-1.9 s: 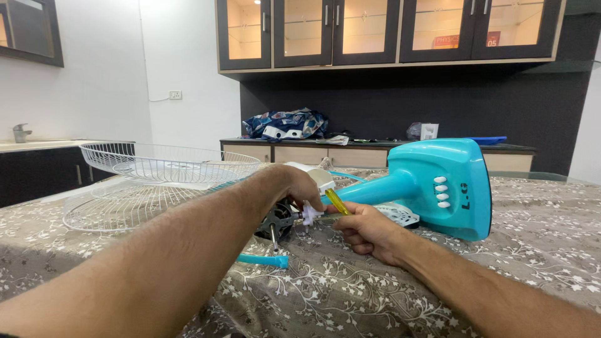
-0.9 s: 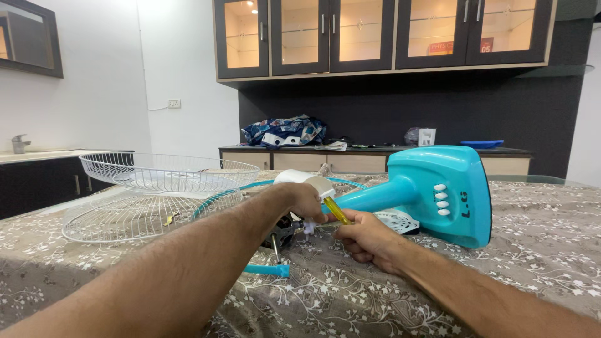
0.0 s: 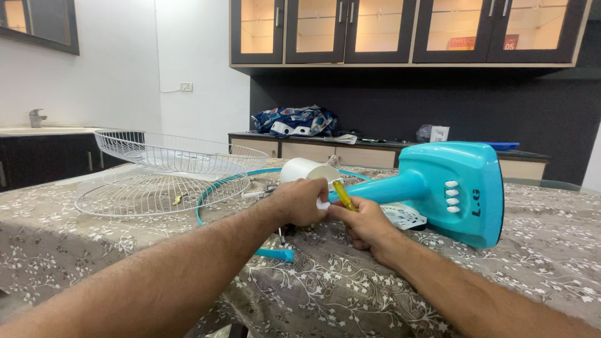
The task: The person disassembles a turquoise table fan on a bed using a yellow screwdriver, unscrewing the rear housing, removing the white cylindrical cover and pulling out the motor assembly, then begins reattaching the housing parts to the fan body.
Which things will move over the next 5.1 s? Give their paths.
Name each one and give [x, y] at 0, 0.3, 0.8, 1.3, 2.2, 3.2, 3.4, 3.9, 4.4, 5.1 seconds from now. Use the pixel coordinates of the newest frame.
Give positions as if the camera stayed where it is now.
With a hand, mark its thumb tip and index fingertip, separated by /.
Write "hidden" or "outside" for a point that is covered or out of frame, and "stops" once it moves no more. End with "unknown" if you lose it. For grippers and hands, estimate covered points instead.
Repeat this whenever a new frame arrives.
yellow screwdriver: [344, 196] [341, 193] [349, 192] [349, 192] [346, 195] [358, 184] [376, 179] [362, 197] [356, 207] [356, 206]
turquoise table fan body: [423, 188] [423, 188] [421, 186] [419, 184] [425, 189] [424, 187] [423, 187] [428, 191] [434, 198] [434, 197]
left hand: [325, 215]/[319, 200] [323, 215]/[319, 200] [322, 214]/[321, 200] [323, 214]/[320, 201] [323, 213]/[319, 197] [336, 212]/[320, 204] [340, 220]/[316, 196] [323, 214]/[319, 191] stops
right hand: [332, 210]/[333, 209] [332, 206]/[338, 206] [333, 201]/[338, 205] [332, 203]/[333, 206] [341, 211]/[334, 204] [346, 190]/[341, 195] [361, 179]/[352, 188] [363, 197]/[360, 194] [362, 208]/[355, 205] [364, 208]/[356, 205]

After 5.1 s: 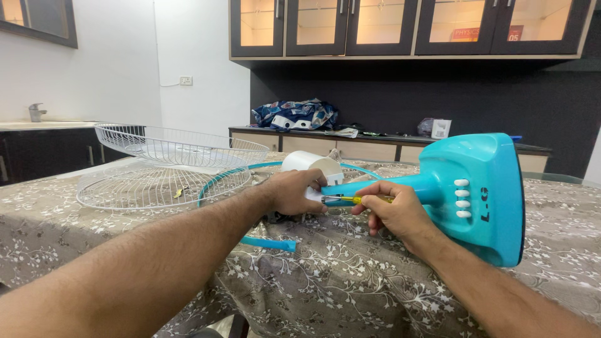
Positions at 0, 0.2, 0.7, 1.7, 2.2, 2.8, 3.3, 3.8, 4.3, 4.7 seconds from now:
yellow screwdriver: [357, 199] [356, 200] [356, 201] [354, 203] [353, 205] [338, 211] [344, 210] stops
right hand: [365, 201]/[358, 198] [363, 201]/[356, 199] [366, 201]/[357, 200] [362, 204]/[355, 201] [363, 211]/[356, 204] [345, 223]/[348, 222] [351, 217]/[347, 210] stops

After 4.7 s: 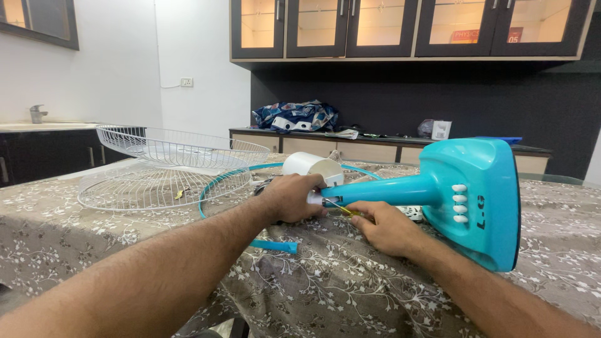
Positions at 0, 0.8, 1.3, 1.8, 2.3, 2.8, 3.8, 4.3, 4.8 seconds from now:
yellow screwdriver: [347, 212] [349, 211] [346, 213] [342, 212] [335, 212] [333, 209] [348, 211] [349, 210] [341, 208]
right hand: [352, 221]/[346, 212] [354, 220]/[347, 213] [352, 221]/[345, 215] [348, 220]/[343, 217] [336, 219]/[343, 225] [334, 216]/[335, 230] [348, 215]/[362, 231] [343, 212]/[356, 230] [341, 210]/[356, 233]

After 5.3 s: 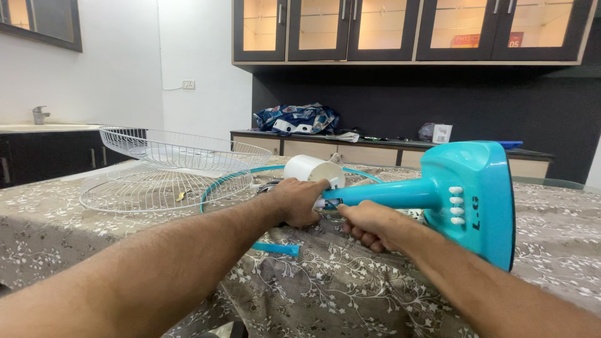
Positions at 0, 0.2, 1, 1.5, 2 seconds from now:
yellow screwdriver: [338, 207] [339, 208] [353, 214] stops

